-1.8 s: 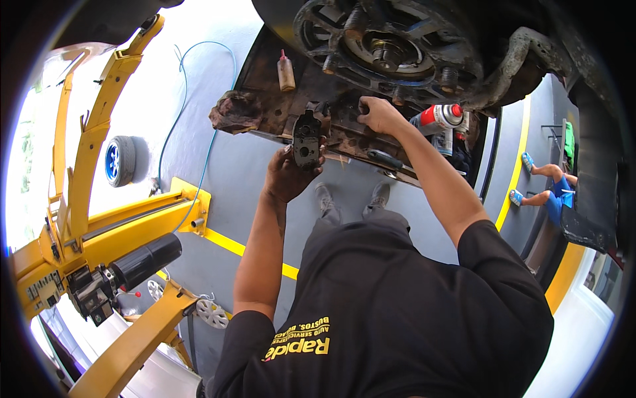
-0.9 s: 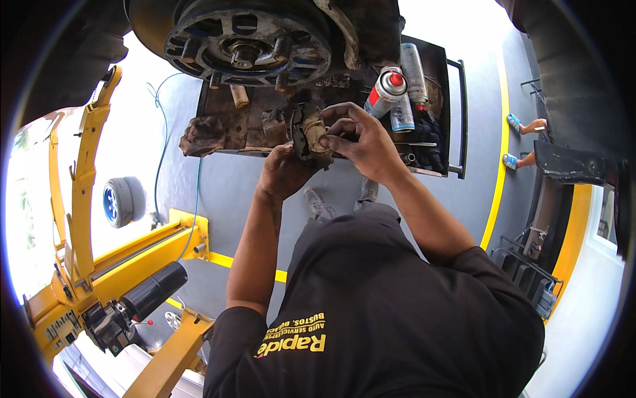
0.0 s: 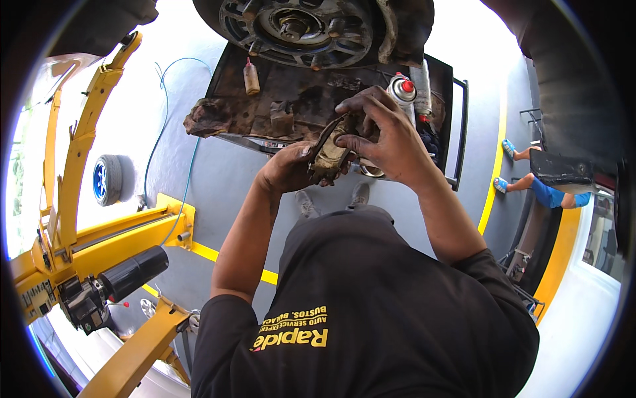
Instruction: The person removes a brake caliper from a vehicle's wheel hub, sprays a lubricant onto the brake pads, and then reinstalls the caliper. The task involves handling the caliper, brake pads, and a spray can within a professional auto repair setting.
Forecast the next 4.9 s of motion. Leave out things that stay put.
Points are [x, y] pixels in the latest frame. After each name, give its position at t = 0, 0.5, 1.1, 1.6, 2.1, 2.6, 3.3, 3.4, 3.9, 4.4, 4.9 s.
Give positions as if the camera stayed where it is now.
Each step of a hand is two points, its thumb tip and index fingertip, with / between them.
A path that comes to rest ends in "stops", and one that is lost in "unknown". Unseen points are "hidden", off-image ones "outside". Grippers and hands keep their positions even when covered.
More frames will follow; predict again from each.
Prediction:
dark brake pad: [330, 149] [339, 152] [337, 154] [339, 162] [352, 155] [350, 150] [354, 145] [353, 141] [361, 150] [357, 166] [359, 163]
left hand: [303, 144]/[343, 150] [313, 148]/[350, 153] [305, 152]/[345, 153] [313, 155]/[350, 155] [348, 169]/[345, 159] [350, 169]/[346, 149] [354, 170]/[344, 146] [346, 160]/[336, 138] [338, 169]/[332, 137] [328, 177]/[325, 145] [327, 166]/[322, 142]
right hand: [340, 141]/[344, 109] [349, 153]/[358, 115] [353, 157]/[360, 125] [363, 148]/[363, 135] [370, 145]/[376, 139] [365, 158]/[371, 134] [373, 149]/[373, 131] [373, 146]/[371, 128] [380, 155]/[379, 134] [376, 171]/[384, 157] [379, 162]/[386, 154]

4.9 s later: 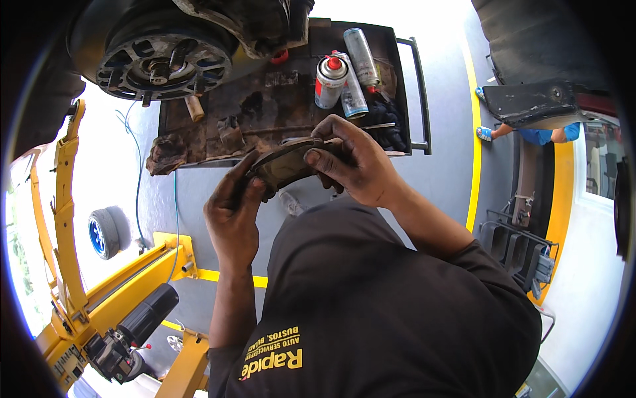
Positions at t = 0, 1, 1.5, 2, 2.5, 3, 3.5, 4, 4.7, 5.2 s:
dark brake pad: [289, 164] [310, 107] [334, 114] [329, 133] [308, 143] [284, 143] [278, 103] [274, 92] [273, 100] [307, 93]
spray can with red nozzle: [330, 82] [330, 82] [330, 82] [330, 82] [330, 82] [325, 78] [344, 121] [351, 146] [335, 98] [337, 97]
left hand: [258, 177]/[251, 154] [301, 132]/[294, 110] [324, 154]/[334, 133] [299, 144]/[294, 126] [286, 143]/[286, 137] [266, 138]/[280, 126] [267, 100]/[266, 101] [281, 91]/[279, 91] [257, 95]/[269, 88] [289, 90]/[301, 78]
right hand: [307, 157]/[317, 146] [330, 98]/[319, 97] [364, 114]/[334, 102] [358, 116]/[320, 115] [325, 127]/[309, 141] [314, 86]/[337, 45] [329, 123]/[328, 85] [325, 138]/[323, 98] [325, 103]/[343, 62] [322, 87]/[313, 85]

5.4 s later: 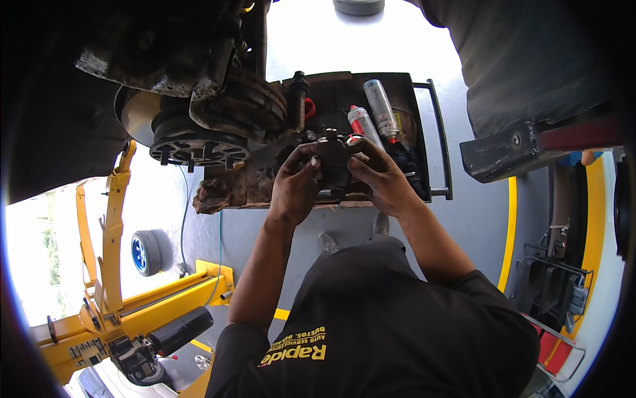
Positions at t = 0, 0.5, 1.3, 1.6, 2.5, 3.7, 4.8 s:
dark brake pad: [333, 161] [341, 51] [259, 62] [256, 60] hidden hidden hidden
grey metal brake caliper: [139, 58] [139, 58] [139, 58] [139, 58] [139, 58] [139, 58] [188, 30]
left hand: [318, 159]/[322, 148] [310, 150]/[318, 135] [209, 139]/[200, 125] [203, 135]/[198, 122] [192, 136]/[165, 111] [252, 122]/[180, 98] [140, 1]/outside
right hand: [350, 158]/[343, 149] [364, 57]/[345, 42] [255, 66]/[239, 57] [254, 66]/[239, 59] [238, 58]/[225, 52] [251, 73]/[245, 65] [266, 123]/[265, 72]

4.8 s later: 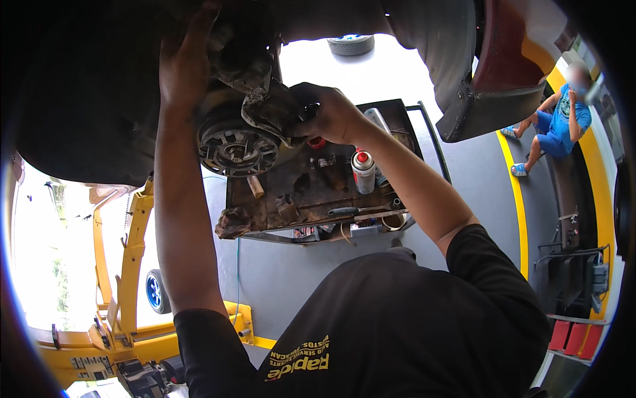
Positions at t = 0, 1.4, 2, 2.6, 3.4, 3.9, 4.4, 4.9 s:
grey metal brake caliper: [238, 58] [289, 83] [295, 85] [301, 88] [316, 93] [319, 95] [325, 89] [312, 109]
left hand: [200, 31]/[206, 4] [326, 101]/[335, 87] [325, 123]/[344, 100] [273, 106]/[254, 80] [293, 166]/[284, 145] [295, 155]/[283, 127] [291, 156]/[283, 126] unknown
right hand: [290, 135]/[287, 98] [278, 126]/[286, 101] [277, 120]/[300, 89] [304, 130]/[312, 92] [313, 140]/[320, 103] [320, 30]/[307, 30] [336, 75]/[339, 60] [281, 139]/[285, 105]

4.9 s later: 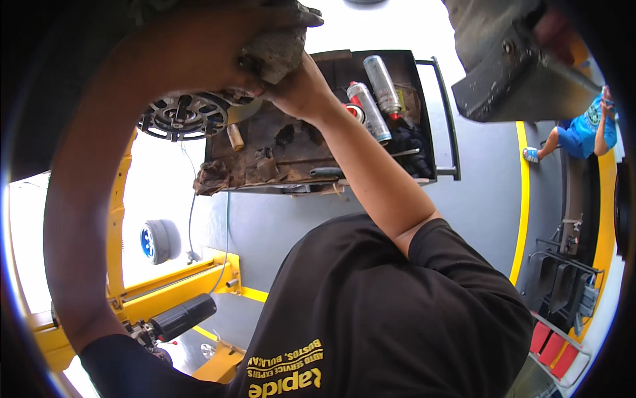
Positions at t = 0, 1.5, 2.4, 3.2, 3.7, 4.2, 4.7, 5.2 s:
grey metal brake caliper: [273, 52] [255, 27] outside outside outside outside outside [260, 11]
right hand: [236, 93]/[245, 49] [227, 84]/[241, 53] [215, 69]/[221, 45] [213, 68]/[237, 30] [209, 65]/[245, 31] [212, 61]/[240, 27] [209, 52]/[240, 22] [220, 56]/[240, 28]

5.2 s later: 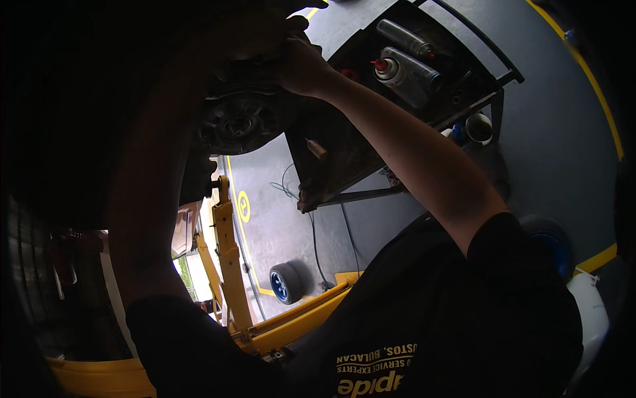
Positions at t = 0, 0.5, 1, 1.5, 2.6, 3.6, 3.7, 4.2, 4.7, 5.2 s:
grey metal brake caliper: [263, 40] [309, 30] [269, 27] hidden hidden [241, 29] [225, 33] [174, 60] [183, 50] [176, 46]
black tool cart: [383, 109] [383, 109] [383, 109] [383, 109] [364, 94] [360, 110] stops
left hand: [301, 27]/[310, 9] outside [425, 156]/[413, 151] [505, 64]/[491, 66] [435, 149]/[428, 140] [216, 59]/[171, 44] [193, 63]/[152, 54] [141, 100]/[141, 60] [114, 108]/[144, 66] [106, 103]/[146, 61]
right hand: [247, 75]/[248, 52] [275, 79]/[273, 61] [413, 34]/[403, 29] [437, 19]/[427, 18] [398, 62]/[387, 57] [401, 30]/[397, 30] [375, 26]/[368, 26] [209, 98]/[189, 114] [212, 72]/[196, 88] [209, 78]/[192, 90]

